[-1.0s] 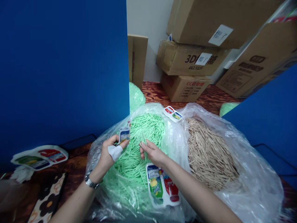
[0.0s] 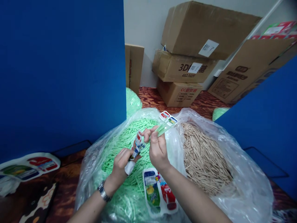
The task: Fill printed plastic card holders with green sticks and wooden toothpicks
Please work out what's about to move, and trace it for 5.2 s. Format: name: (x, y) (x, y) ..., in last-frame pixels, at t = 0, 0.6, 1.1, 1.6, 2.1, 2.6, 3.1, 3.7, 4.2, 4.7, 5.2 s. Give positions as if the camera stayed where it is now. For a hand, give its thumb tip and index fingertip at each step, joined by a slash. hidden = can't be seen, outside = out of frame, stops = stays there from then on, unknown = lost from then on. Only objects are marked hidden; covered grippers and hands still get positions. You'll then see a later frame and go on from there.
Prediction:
soda-print plastic pouch: (138, 145) (138, 144) (135, 148) (139, 145) (136, 146) (144, 118) (145, 122) stops
soda-print plastic pouch: (160, 191) (160, 191) (160, 191) (160, 191) (160, 191) (160, 191) (160, 191) (162, 187) (161, 172) (161, 170) (159, 168)
left hand: (137, 156)/(135, 159) (137, 156)/(135, 157) (136, 155)/(134, 156) (139, 150)/(137, 146) (135, 146)/(133, 144) (134, 147)/(132, 142) (159, 197)/(158, 198) (159, 196)/(161, 191) (161, 179)/(149, 151) (165, 181)/(162, 180) (166, 177)/(161, 174)
right hand: (155, 132)/(149, 136) (145, 141)/(146, 126) (142, 143)/(138, 135) (145, 141)/(146, 140) (144, 141)/(144, 140) (148, 112)/(151, 107) (166, 179)/(167, 168) (163, 171)/(164, 167) (165, 161)/(165, 164) (166, 168)/(166, 172) (208, 175)/(204, 173)

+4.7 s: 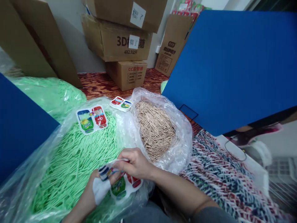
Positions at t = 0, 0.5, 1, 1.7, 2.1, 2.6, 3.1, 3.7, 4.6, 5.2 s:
soda-print plastic pouch: (111, 169) (116, 164) (124, 162) (124, 163) (126, 163) (125, 162) (123, 163) (126, 163) (140, 152) (138, 152)
bunch of tan wooden sticks: hidden hidden hidden hidden hidden hidden hidden (154, 157) (171, 123) (157, 132)
left hand: (121, 174)/(119, 174) (123, 169)/(120, 167) (129, 169)/(127, 165) (129, 169)/(128, 165) (131, 168)/(129, 165) (130, 168)/(129, 165) (128, 169)/(128, 166) (131, 170)/(129, 166) (141, 156)/(137, 159) (139, 155)/(135, 160)
right hand: (114, 165)/(117, 167) (160, 141)/(157, 141) (158, 144)/(158, 144) (164, 144)/(164, 146) (162, 131)/(159, 136) (158, 135)/(158, 137) (156, 138)/(155, 139) (156, 160)/(155, 162) (169, 124)/(163, 124) (153, 135)/(147, 135)

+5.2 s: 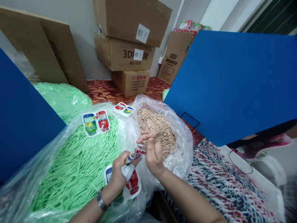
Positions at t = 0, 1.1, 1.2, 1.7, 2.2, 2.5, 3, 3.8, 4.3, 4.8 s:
soda-print plastic pouch: (136, 154) (128, 156) (122, 158) (83, 151) (38, 161) (40, 161) (44, 163) (32, 166) (34, 165) (59, 163)
bunch of green sticks: hidden hidden hidden hidden hidden hidden (88, 130) (98, 149) (104, 159) (102, 149)
left hand: (138, 159)/(133, 164) (128, 155)/(127, 154) (123, 158)/(122, 159) (84, 160)/(77, 168) (46, 168)/(44, 171) (46, 168)/(45, 173) (50, 168)/(52, 165) (40, 170)/(43, 165) (50, 168)/(51, 163) (67, 170)/(67, 167)
right hand: (151, 139)/(145, 139) (137, 145)/(133, 138) (129, 151)/(129, 145) (94, 147)/(88, 141) (85, 153)/(88, 152) (85, 153)/(88, 152) (84, 135)/(82, 135) (76, 172)/(79, 170) (102, 162)/(105, 159) (96, 147)/(98, 150)

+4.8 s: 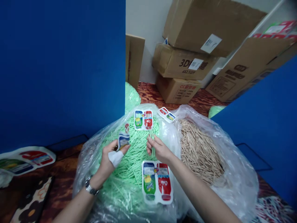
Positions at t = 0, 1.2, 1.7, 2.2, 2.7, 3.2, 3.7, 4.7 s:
soda-print plastic pouch: (124, 139) (125, 141) (140, 146) (137, 145) (137, 146) (139, 142) (143, 125) (145, 121)
bunch of green sticks: (153, 142) (151, 135) (159, 130) hidden hidden hidden hidden hidden
left hand: (128, 146)/(127, 144) (127, 150)/(123, 151) (138, 156)/(134, 160) (136, 154)/(134, 157) (136, 153)/(136, 150) (136, 146)/(133, 139) (133, 141)/(126, 130) (154, 184)/(157, 175)
right hand: (149, 138)/(148, 141) (148, 130)/(145, 131) (155, 132)/(149, 135) (143, 141)/(138, 135) (148, 135)/(144, 126) (147, 134)/(147, 134) (149, 118)/(148, 116) (166, 157)/(165, 154)

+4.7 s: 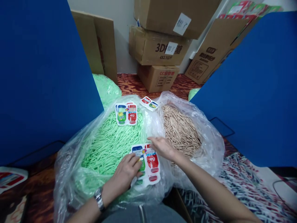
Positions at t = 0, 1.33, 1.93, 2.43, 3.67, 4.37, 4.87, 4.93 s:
soda-print plastic pouch: (145, 164) (145, 154) (141, 150) (141, 151) hidden (152, 148) (156, 149) (156, 148)
bunch of tan wooden sticks: hidden hidden hidden hidden (182, 133) (185, 131) (177, 130) (176, 131)
left hand: (141, 172)/(143, 163) (145, 162)/(140, 161) (145, 157)/(142, 155) (144, 157)/(142, 157) unknown
right hand: (151, 144)/(149, 142) (151, 147)/(143, 144) (174, 128)/(168, 123) (175, 126)/(177, 126) (180, 124)/(180, 129) (187, 120)/(184, 124) (183, 121)/(176, 123) (180, 122)/(174, 124)

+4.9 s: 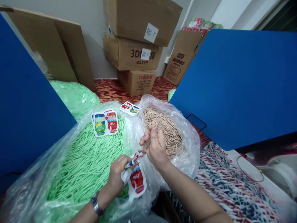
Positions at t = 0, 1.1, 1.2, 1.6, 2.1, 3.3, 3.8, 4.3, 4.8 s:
soda-print plastic pouch: (135, 159) (129, 157) (130, 157) (121, 157) (113, 173) (113, 178) (113, 177) (109, 179) (111, 182)
left hand: (134, 163)/(132, 169) (134, 162)/(131, 164) (131, 160)/(131, 160) (122, 155)/(121, 154) (116, 174)/(113, 181) (114, 187)/(101, 193) (114, 188)/(98, 195) (110, 190)/(95, 199) (111, 197)/(95, 204)
right hand: (154, 128)/(150, 130) (138, 152)/(131, 139) (140, 148)/(135, 134) (135, 150)/(132, 140) (112, 168)/(124, 167) (101, 143)/(99, 142) (92, 144)/(90, 145) (101, 144)/(103, 144) (95, 154)/(95, 155)

